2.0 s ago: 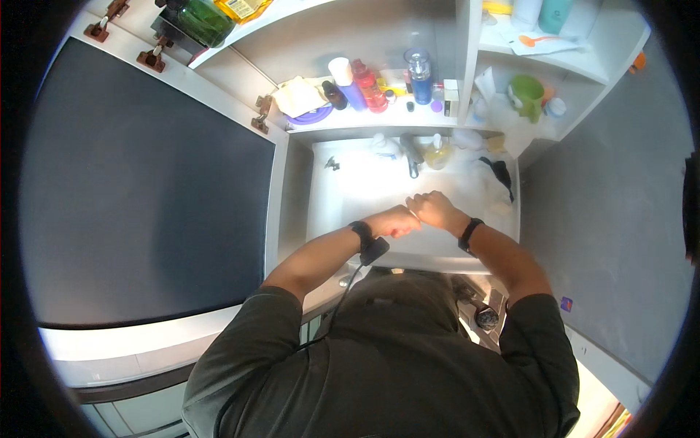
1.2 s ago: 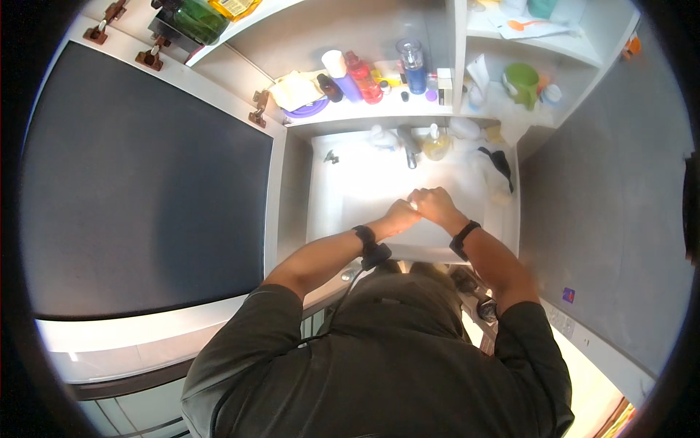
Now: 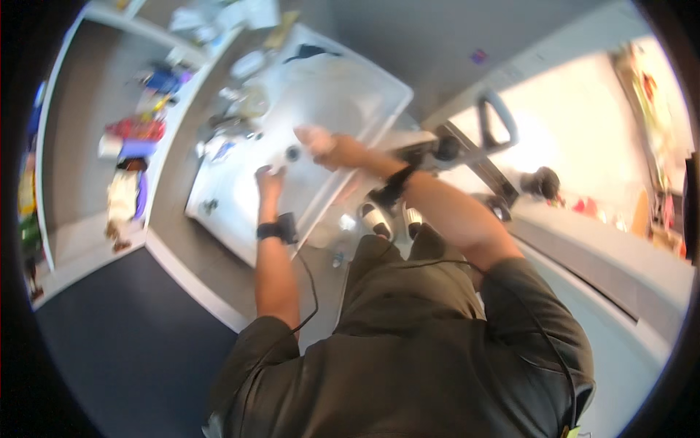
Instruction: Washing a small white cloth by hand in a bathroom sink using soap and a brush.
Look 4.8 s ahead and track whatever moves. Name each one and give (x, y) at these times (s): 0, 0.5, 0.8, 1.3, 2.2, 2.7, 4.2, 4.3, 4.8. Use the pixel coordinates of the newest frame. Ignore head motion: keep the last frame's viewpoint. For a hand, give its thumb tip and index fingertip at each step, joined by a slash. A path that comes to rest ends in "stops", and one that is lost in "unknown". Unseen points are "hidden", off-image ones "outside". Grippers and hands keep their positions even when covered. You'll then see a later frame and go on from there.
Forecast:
small pale pink cloth: (314, 139) (456, 208) (542, 197) (595, 164) (626, 120) (654, 132) (670, 203) (671, 206) (676, 219)
left hand: (283, 164)/(269, 164) (354, 189)/(349, 180) (507, 196)/(511, 188) (595, 176)/(592, 169) (620, 101)/(618, 103) (656, 132)/(655, 133) (674, 196)/(674, 196) (673, 198)/(673, 197) (678, 211)/(678, 210)
right hand: (318, 161)/(308, 152) (459, 223)/(459, 216) (539, 209)/(538, 199) (593, 179)/(598, 167) (636, 133)/(633, 131) (655, 134)/(651, 133) (667, 214)/(666, 215) (669, 216)/(668, 218) (674, 230)/(673, 231)

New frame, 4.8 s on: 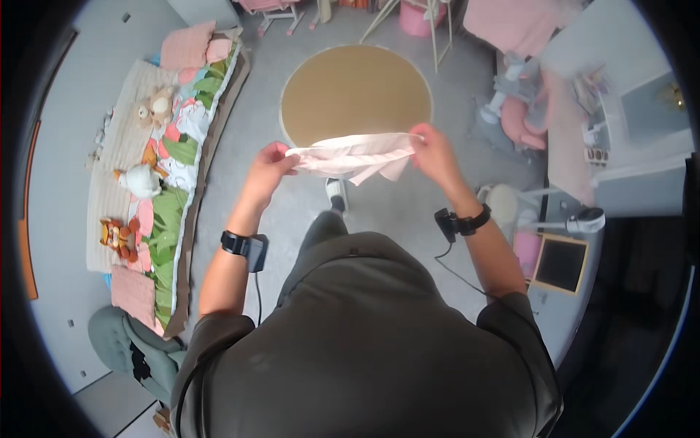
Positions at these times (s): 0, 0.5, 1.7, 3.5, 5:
small pale pink cloth: (352, 154) (369, 13) outside outside hidden
left hand: (297, 152)/(294, 153) outside/(325, 2) outside outside outside
right hand: (410, 137)/(411, 136) (418, 17)/(423, 23) outside outside (451, 51)/(451, 57)

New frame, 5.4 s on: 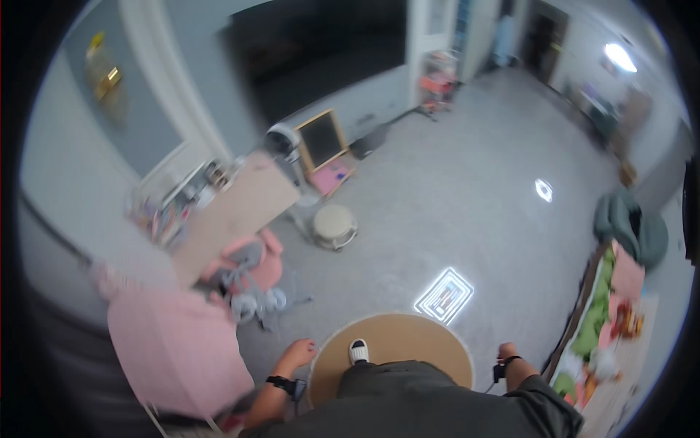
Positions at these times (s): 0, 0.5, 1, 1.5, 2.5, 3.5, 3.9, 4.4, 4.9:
left hand: (316, 348)/(313, 341) (392, 247)/(390, 250) (392, 221)/(390, 227) (455, 140)/(455, 143) (484, 99)/(484, 101) (487, 64)/(486, 66) (509, 48)/(506, 48) (512, 34)/(513, 36) (513, 26)/(514, 27)
right hand: (495, 348)/(493, 351) (464, 363)/(466, 362) (519, 252)/(517, 254) (532, 216)/(530, 219) (544, 138)/(543, 140) (526, 77)/(525, 78) (520, 58)/(519, 60) (514, 42)/(513, 41) (519, 26)/(519, 26)

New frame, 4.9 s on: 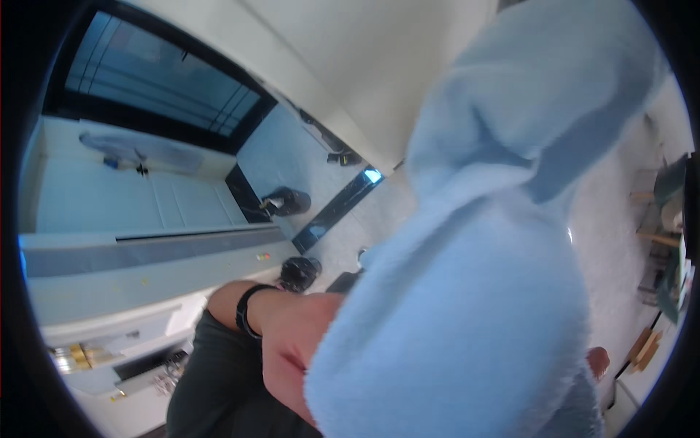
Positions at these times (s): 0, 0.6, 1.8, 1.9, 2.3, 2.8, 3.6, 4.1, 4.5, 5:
light blue towel: (481, 241) (530, 180) (418, 136) (418, 136) (418, 136) (418, 136) hidden hidden hidden hidden
left hand: (325, 407)/(351, 416) (324, 378)/(372, 364) (299, 331)/(306, 327) (304, 346)/(311, 343) (295, 352)/(301, 351) (269, 321)/(274, 322) (214, 196)/(218, 198) (201, 144)/(204, 146) (222, 116)/(224, 115) (268, 49)/(270, 48)
right hand: outside outside (414, 297)/(418, 288) (413, 312)/(417, 305) (394, 315)/(402, 309) (370, 269)/(378, 267) (291, 196)/(297, 199) (254, 177)/(260, 181) (257, 140)/(261, 145) (320, 31)/(328, 32)

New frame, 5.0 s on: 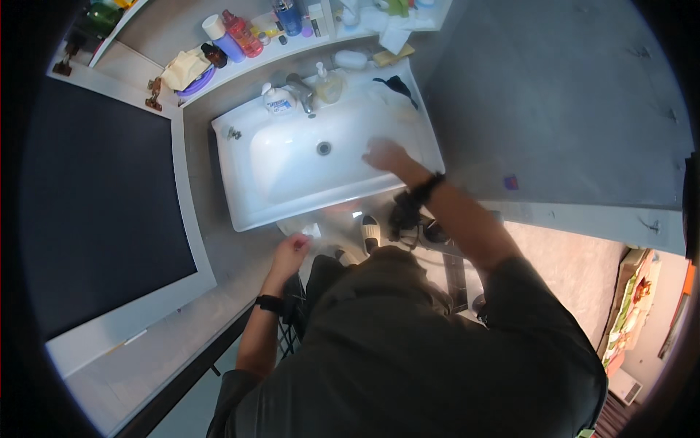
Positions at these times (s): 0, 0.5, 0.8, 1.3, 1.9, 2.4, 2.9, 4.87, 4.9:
small white sock-like cloth: (394, 102) (386, 103) (364, 128) (327, 155) (332, 155) (337, 151) (335, 149) (314, 156) (315, 156)
left hand: (305, 240)/(304, 237) (333, 178)/(332, 177) (345, 131)/(350, 137) (301, 134)/(300, 127) (287, 91)/(294, 90) (295, 84)/(305, 95) (302, 87)/(305, 93) (308, 131)/(320, 134) (311, 130)/(322, 134)
right hand: (367, 152)/(372, 144) (397, 108)/(400, 104) (372, 130)/(368, 124) (333, 153)/(328, 143) (340, 153)/(330, 140) (348, 157)/(340, 147) (345, 156)/(337, 145) (333, 137)/(325, 148) (331, 138)/(324, 149)

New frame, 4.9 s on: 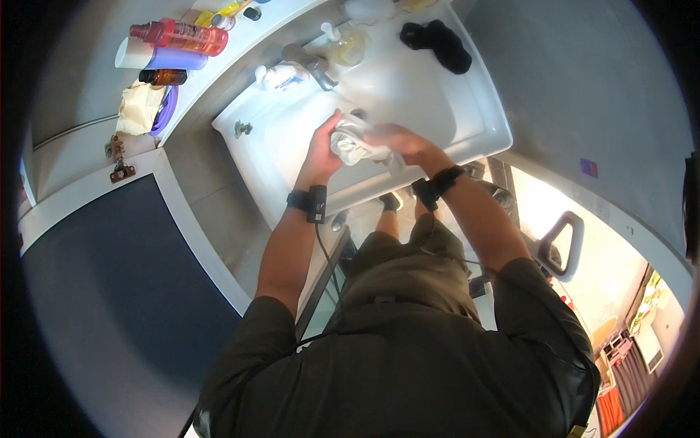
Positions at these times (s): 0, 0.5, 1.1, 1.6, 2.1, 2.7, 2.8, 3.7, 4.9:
small white sock-like cloth: (351, 142) (361, 127) (368, 99) (357, 125) (336, 111) (331, 111) (339, 114) (352, 130) (359, 143)
small off-white sock-like cloth: hidden hidden hidden hidden (345, 92) (363, 93) stops
left hand: (338, 109)/(354, 111) (328, 123)/(331, 127) (336, 86)/(338, 80) (353, 106)/(356, 95) (334, 117)/(332, 108) (323, 120)/(322, 108) (330, 118)/(329, 107) (348, 128)/(346, 128) (327, 116)/(339, 118)
right hand: (369, 122)/(361, 132) (392, 107)/(387, 112) (395, 112)/(399, 118) (358, 89)/(351, 100) (350, 94)/(343, 96) (329, 108)/(327, 115) (342, 109)/(339, 107) (364, 105)/(354, 102) (357, 131)/(348, 130)

